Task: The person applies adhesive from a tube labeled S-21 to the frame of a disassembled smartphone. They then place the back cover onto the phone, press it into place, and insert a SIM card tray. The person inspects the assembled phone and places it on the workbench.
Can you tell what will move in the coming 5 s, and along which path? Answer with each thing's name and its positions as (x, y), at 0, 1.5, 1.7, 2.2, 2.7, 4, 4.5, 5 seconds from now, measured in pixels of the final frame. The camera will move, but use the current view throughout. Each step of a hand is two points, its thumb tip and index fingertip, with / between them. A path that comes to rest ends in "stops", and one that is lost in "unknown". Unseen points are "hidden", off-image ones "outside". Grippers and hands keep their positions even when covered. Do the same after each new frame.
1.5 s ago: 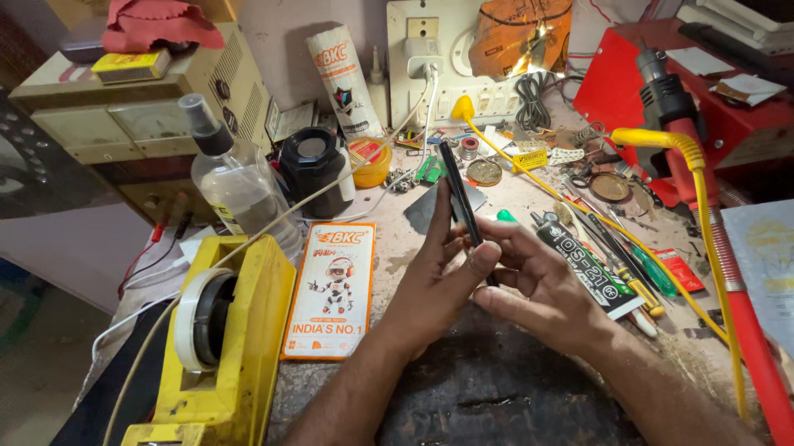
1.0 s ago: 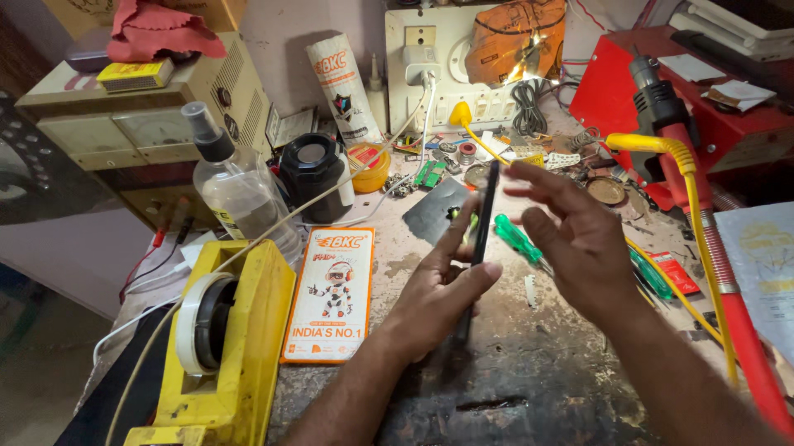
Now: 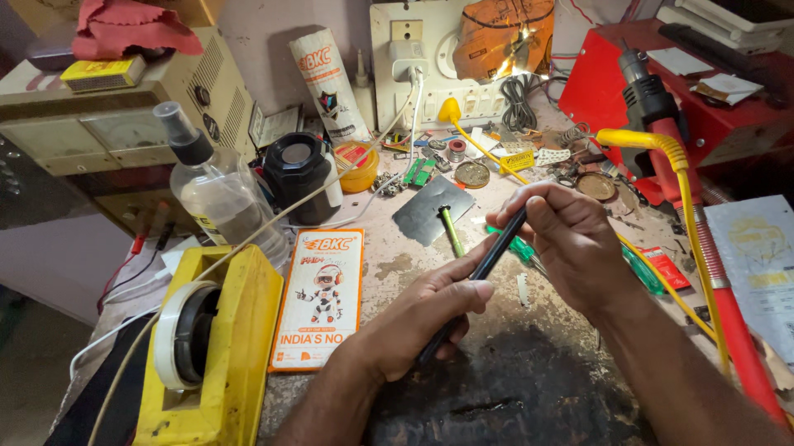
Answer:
black smartphone: (481, 270) (472, 249) (463, 253) (453, 238) (467, 248) (484, 246) (481, 248) (482, 239)
left hand: (486, 292)/(494, 243) (468, 276)/(471, 237) (466, 278)/(464, 248) (452, 259)/(444, 234) (467, 272)/(467, 242) (478, 270)/(466, 239) (473, 270)/(458, 245) (472, 269)/(453, 241)
right hand: (537, 203)/(512, 210) (532, 212)/(520, 207) (512, 225)/(505, 216) (498, 232)/(489, 215) (503, 243)/(492, 217) (499, 248)/(501, 215) (521, 220)/(498, 202) (521, 226)/(519, 211)

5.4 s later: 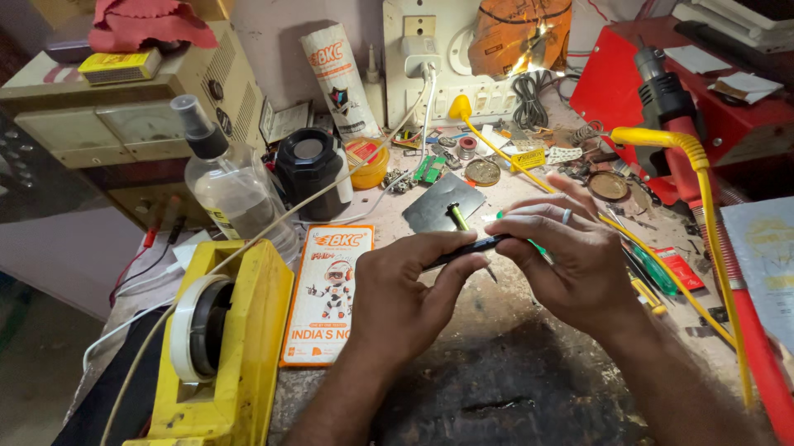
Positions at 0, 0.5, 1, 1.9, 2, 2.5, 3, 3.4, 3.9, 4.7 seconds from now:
black smartphone: (471, 248) (475, 245) (474, 232) (440, 252) (440, 254) (422, 256) (412, 254) (404, 252) (396, 247) (375, 246)
yellow power cord with tag: (522, 168) (522, 168) (522, 168) (522, 168) (522, 168) (531, 167) (486, 127) stops
left hand: (485, 259)/(473, 235) (453, 238)/(455, 223) (439, 231)/(441, 206) (462, 228)/(436, 222) (462, 230)/(434, 222) (430, 217)/(424, 227) (409, 212)/(414, 224) (402, 210)/(408, 225) (388, 204)/(402, 219) (357, 199)/(378, 212)
right hand: (500, 244)/(497, 228) (519, 234)/(517, 218) (506, 243)/(507, 217) (495, 239)/(487, 217) (518, 222)/(535, 197) (510, 180)/(546, 149) (526, 215)/(554, 209) (507, 155)/(506, 143) (515, 141)/(508, 141) (452, 172)/(432, 168)

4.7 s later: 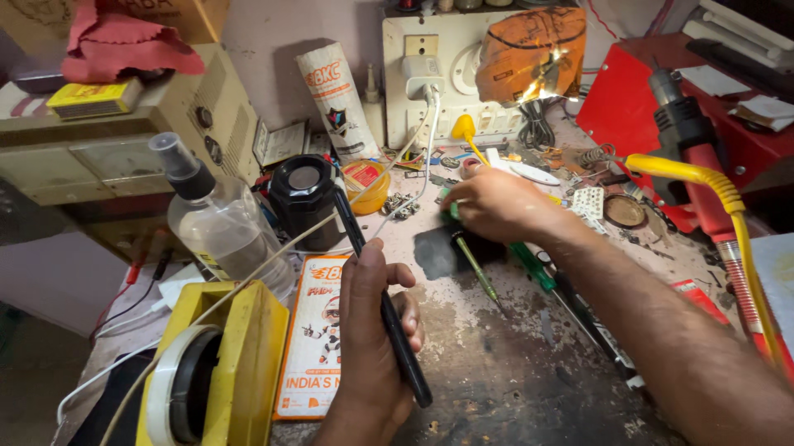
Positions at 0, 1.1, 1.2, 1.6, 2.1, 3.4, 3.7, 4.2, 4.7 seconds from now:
black smartphone: (385, 302) (402, 295) (403, 295) (423, 301) (420, 301) (472, 345) (471, 350) (479, 352) (473, 362)
small metal ejector pin: hidden hidden hidden (473, 199) hidden (515, 274) (523, 273) (520, 295) (515, 322)
left hand: (366, 252)/(387, 260) (396, 252)/(396, 257) (398, 253)/(400, 252) (439, 271)/(418, 264) (429, 265)/(422, 270) (493, 320)/(488, 285) (502, 353)/(501, 300) (503, 371)/(474, 312) (500, 375)/(475, 320)
right hand: (461, 204)/(439, 199) (419, 189)/(433, 179) (429, 188)/(438, 182) (477, 216)/(493, 178) outside (526, 282)/(530, 266) (528, 288)/(521, 247) (548, 290)/(550, 272) (534, 314)/(532, 306)

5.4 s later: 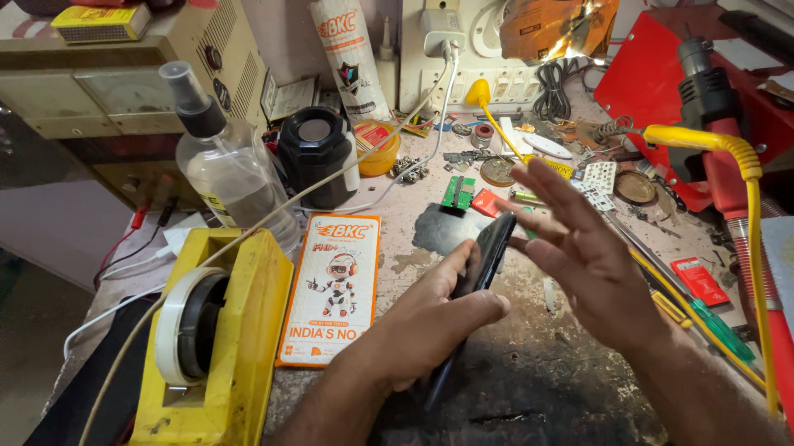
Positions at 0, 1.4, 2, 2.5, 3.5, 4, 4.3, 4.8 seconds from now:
black smartphone: (474, 297) (492, 292) (472, 186) (437, 219) (444, 235) (432, 233) (433, 233) (445, 239)
left hand: (504, 294)/(487, 242) (520, 305)/(505, 242) (406, 212)/(475, 214) (468, 238)/(442, 210) (477, 250)/(447, 233) (464, 244)/(427, 221) (457, 238)/(428, 224) (457, 239)/(438, 225)
right hand: (532, 249)/(525, 173) (516, 251)/(487, 217) (549, 230)/(540, 222) (513, 257)/(513, 228) (497, 273)/(489, 247) (466, 137)/(470, 141) (448, 112)/(457, 116) (443, 123)/(455, 118)

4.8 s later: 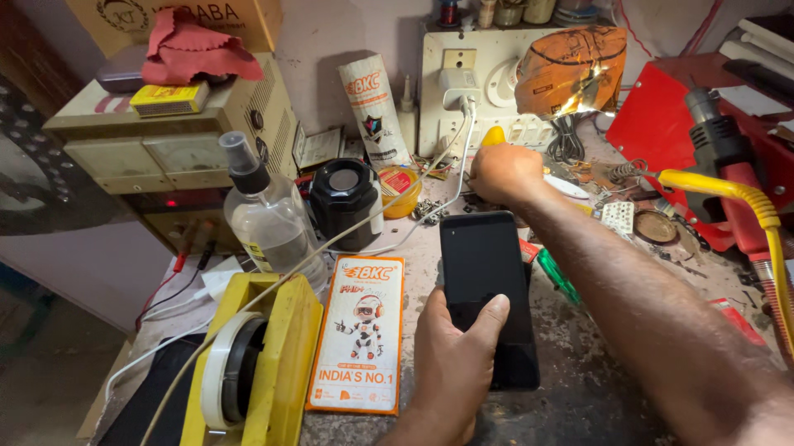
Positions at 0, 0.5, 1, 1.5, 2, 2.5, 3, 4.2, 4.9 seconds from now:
black smartphone: (489, 297) (486, 295) (488, 299) (474, 291) (464, 283) (465, 283) (467, 283) (478, 286) (474, 283)
left hand: (501, 299)/(480, 283) (490, 293)/(470, 286) (489, 297)/(481, 291) (459, 282)/(467, 271) (444, 276)/(457, 261) (447, 274)/(462, 266) (450, 274)/(463, 266) (461, 277)/(472, 266) (459, 277)/(470, 270)
right hand: (477, 178)/(488, 172) (476, 177)/(481, 172) (548, 227)/(567, 201) (537, 215)/(538, 205) (504, 212)/(497, 191) (518, 182)/(516, 177) (602, 200)/(596, 190) (653, 275)/(655, 261) (595, 211)/(590, 175)

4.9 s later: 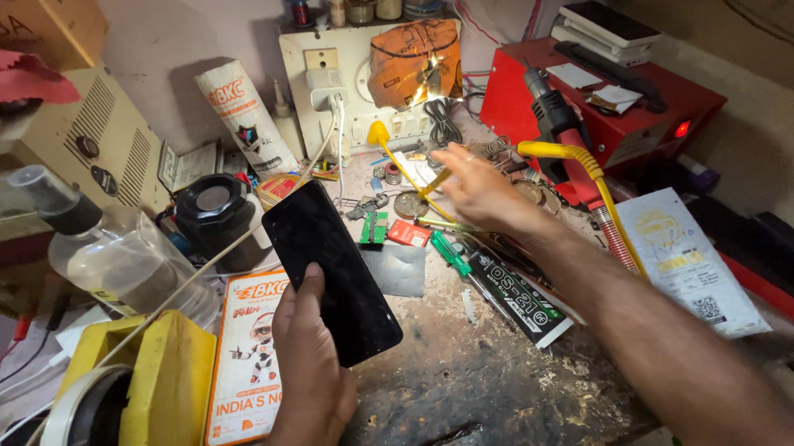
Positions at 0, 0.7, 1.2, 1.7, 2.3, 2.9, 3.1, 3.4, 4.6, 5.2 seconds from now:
black smartphone: (333, 273) (334, 273) (335, 276) (334, 276) (336, 276) (340, 275) (343, 277) (345, 278) (359, 282) (356, 283)
black S-21 adhesive tube: (515, 295) (515, 295) (515, 295) (515, 295) (515, 295) (515, 295) (515, 295) (486, 296) (510, 246) (510, 246)
yellow power cord with tag: (426, 193) (443, 203) stops
left hand: (314, 270)/(328, 261) (316, 271)/(327, 260) (316, 273)/(328, 262) (316, 273)/(330, 261) (316, 275)/(329, 265) (322, 274)/(333, 264) (326, 274)/(336, 265) (326, 274)/(338, 265) (359, 285)/(353, 266) (357, 285)/(351, 264)
right hand: (447, 183)/(437, 151) (536, 227)/(538, 219) (530, 251)/(529, 239) (478, 220)/(492, 214) (529, 283)/(525, 261) (536, 290)/(528, 269) (520, 312)/(523, 283) (487, 330)/(500, 270) (493, 200)/(545, 177) (493, 202)/(544, 193)

